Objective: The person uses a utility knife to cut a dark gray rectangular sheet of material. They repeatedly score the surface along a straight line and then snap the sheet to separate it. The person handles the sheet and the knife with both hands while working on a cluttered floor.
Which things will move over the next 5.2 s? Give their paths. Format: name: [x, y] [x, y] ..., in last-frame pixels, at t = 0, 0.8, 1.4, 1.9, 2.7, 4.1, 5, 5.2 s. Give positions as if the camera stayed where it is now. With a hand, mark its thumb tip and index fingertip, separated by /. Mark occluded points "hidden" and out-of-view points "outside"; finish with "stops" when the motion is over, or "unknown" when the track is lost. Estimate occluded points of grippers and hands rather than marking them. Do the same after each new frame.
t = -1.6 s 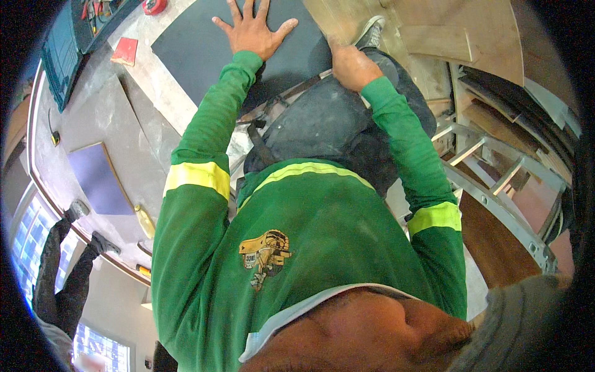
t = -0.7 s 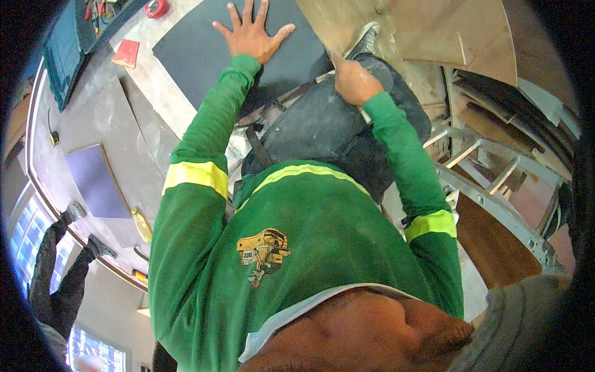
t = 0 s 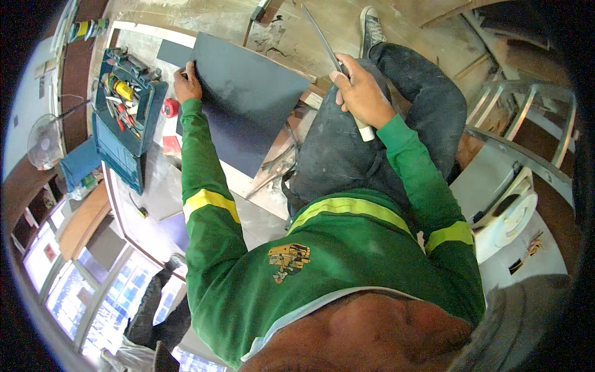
dark gray rectangular panel: [245, 98] [237, 101] [231, 105] [231, 103] [218, 113] [232, 104] [240, 94] [237, 98]
flat metal file with cream handle: [341, 72] [347, 64] [349, 65] [349, 64] [347, 67] [347, 69] [272, 54] [253, 50]
left hand: [192, 64]/[183, 68] [224, 34]/[225, 34] [215, 38]/[212, 40] [221, 38]/[215, 39] [195, 53]/[199, 45] [204, 33]/[207, 30] [220, 46]/[198, 44] [221, 47]/[199, 45]
right hand: [333, 74]/[334, 62] [342, 66]/[336, 53] [343, 65]/[339, 53] [343, 64]/[338, 50] [342, 65]/[337, 52] [338, 62]/[337, 47] [279, 63]/[269, 46] [261, 58]/[252, 41]

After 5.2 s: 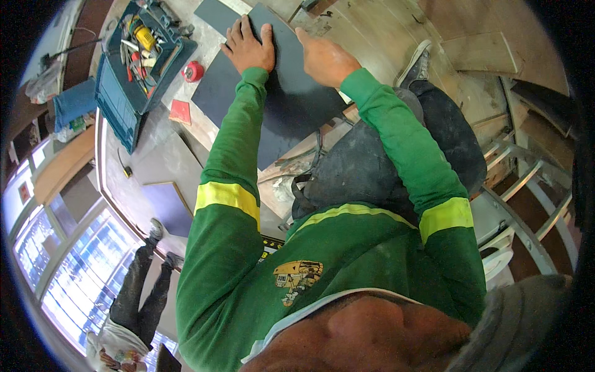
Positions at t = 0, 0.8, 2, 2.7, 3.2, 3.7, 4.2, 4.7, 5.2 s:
dark gray rectangular panel: [268, 86] [270, 86] [265, 104] stops
flat metal file with cream handle: [305, 42] [313, 38] [355, 95] [363, 99] [366, 99] [369, 103] [371, 108] stops
left hand: [269, 26]/[244, 16] [270, 24]/[246, 14] [312, 68]/[278, 45] stops
right hand: [312, 53]/[306, 32] [315, 55]/[317, 49] [356, 98]/[350, 75] [365, 106]/[361, 88] [369, 110]/[364, 90] [374, 117]/[371, 93] [376, 123]/[373, 100] stops

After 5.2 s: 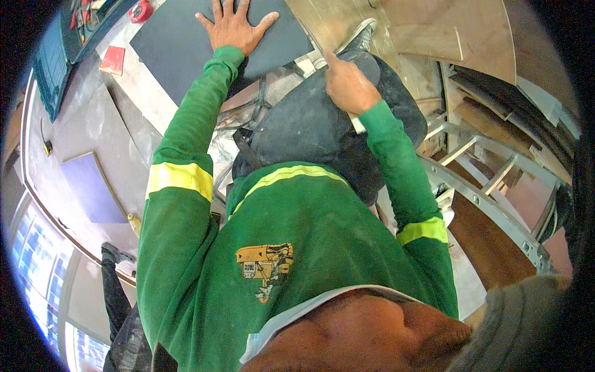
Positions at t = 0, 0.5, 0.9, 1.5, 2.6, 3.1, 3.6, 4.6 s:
dark gray rectangular panel: [220, 41] [221, 35] [238, 25] [264, 29] [268, 36] [261, 36] [242, 35] [246, 23]
flat metal file with cream handle: [329, 62] [331, 67] [354, 59] [376, 87] [382, 89] [383, 90] [383, 88] [352, 36]
left hand: [275, 15]/outside [279, 16]/outside [288, 23]/outside [307, 42]/[304, 41] [302, 21]/[316, 17] [318, 33]/[313, 33] [289, 32]/[278, 32] [300, 68]/[287, 28]
right hand: [332, 75]/[329, 56] [329, 78]/[328, 55] [351, 62]/[357, 51] [375, 91]/[380, 79] [385, 87]/[385, 78] [385, 86]/[386, 77] [382, 88]/[386, 78] [350, 37]/[352, 26]

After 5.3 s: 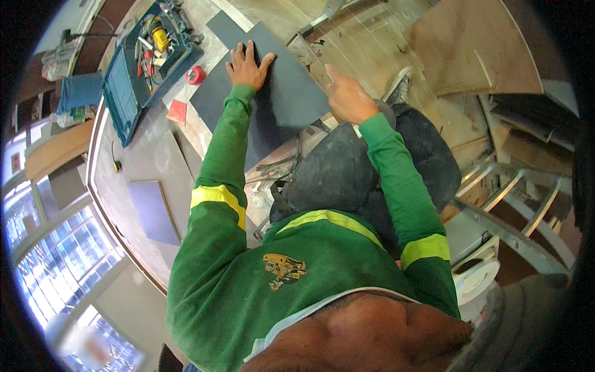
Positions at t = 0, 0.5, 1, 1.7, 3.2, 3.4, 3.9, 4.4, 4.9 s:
dark gray rectangular panel: [260, 93] [260, 102] [268, 111] [262, 103] [268, 101] stops
flat metal file with cream handle: [335, 87] [343, 86] [342, 41] [301, 49] [286, 51] [287, 49] [304, 55] [291, 54] [292, 57]
left hand: [272, 57]/[248, 41] [270, 46]/[249, 39] [269, 46]/[251, 35] [263, 28]/[265, 26] [254, 31]/[263, 31] [258, 25]/[265, 28] [251, 29]/[258, 33] [262, 28]/[260, 34] [258, 29]/[258, 36]
right hand: [330, 88]/[331, 71] [336, 96]/[338, 76] [338, 48]/[340, 35] [300, 45]/[303, 49] [286, 44]/[288, 54] [286, 42]/[286, 50] [301, 51]/[303, 58] [289, 49]/[291, 55] [290, 52]/[292, 60]

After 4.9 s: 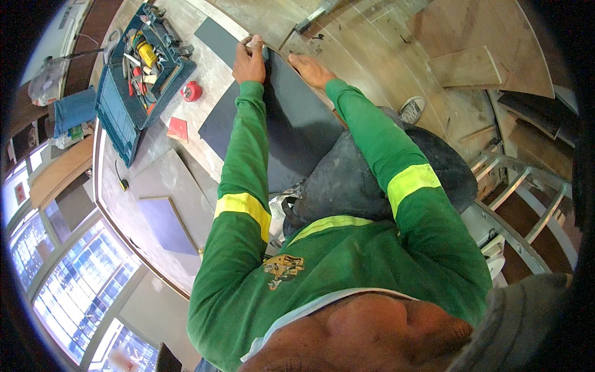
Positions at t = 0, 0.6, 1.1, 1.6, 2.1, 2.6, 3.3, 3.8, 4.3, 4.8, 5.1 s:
dark gray rectangular panel: [271, 119] [271, 122] [275, 121] [273, 120] [271, 127] [265, 128] stops
flat metal file with cream handle: [292, 62] [300, 66] [313, 46] [335, 51] [310, 67] [306, 87] [314, 82] [318, 94] [326, 98] [340, 116] [347, 121]
left hand: [252, 38]/[252, 43] [257, 39]/[250, 43] [269, 39]/[264, 41] [254, 26]/[252, 28] [260, 65]/[236, 55] [271, 68]/[249, 58] stops
right hand: [289, 58]/[293, 64] [296, 57]/[300, 62] [313, 47]/[311, 61] [338, 54]/[332, 62] [307, 73]/[307, 63] [304, 94]/[304, 84] [302, 84]/[295, 75] [315, 98]/[316, 92] [327, 111]/[330, 111] [341, 120]/[339, 110] [348, 127]/[345, 120]

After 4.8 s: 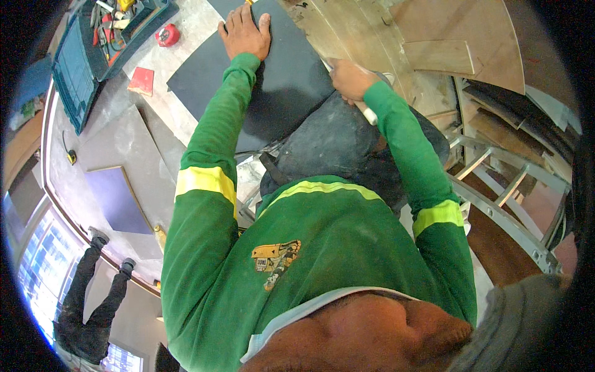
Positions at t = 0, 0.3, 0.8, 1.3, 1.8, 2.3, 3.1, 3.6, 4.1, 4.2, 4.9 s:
dark gray rectangular panel: [253, 74] [255, 76] [262, 77] [262, 82] [266, 81] [258, 61] [236, 54] [241, 56] [238, 63] [263, 70] [261, 60]
flat metal file with cream handle: [333, 73] [337, 80] [357, 81] [405, 117] [375, 121] [357, 93] [362, 94] [374, 93] [363, 101] [368, 101] [366, 105]
left hand: [269, 15]/[248, 2] [270, 15]/[250, 1] [269, 15]/outside [329, 108]/[337, 85] [255, 26]/[228, 11] [214, 2]/[196, 15] [162, 64]/[170, 77] [176, 75]/[187, 85] [180, 75]/[149, 76] [210, 38]/[186, 30] outside
right hand: [335, 76]/[331, 68] [339, 85]/[334, 79] [352, 85]/[355, 92] [403, 112]/[394, 103] [367, 112]/[367, 108] [350, 88]/[350, 86] [359, 88]/[352, 83] [369, 99]/[360, 93] [359, 97]/[350, 90] [365, 97]/[355, 91] [363, 101]/[355, 93]

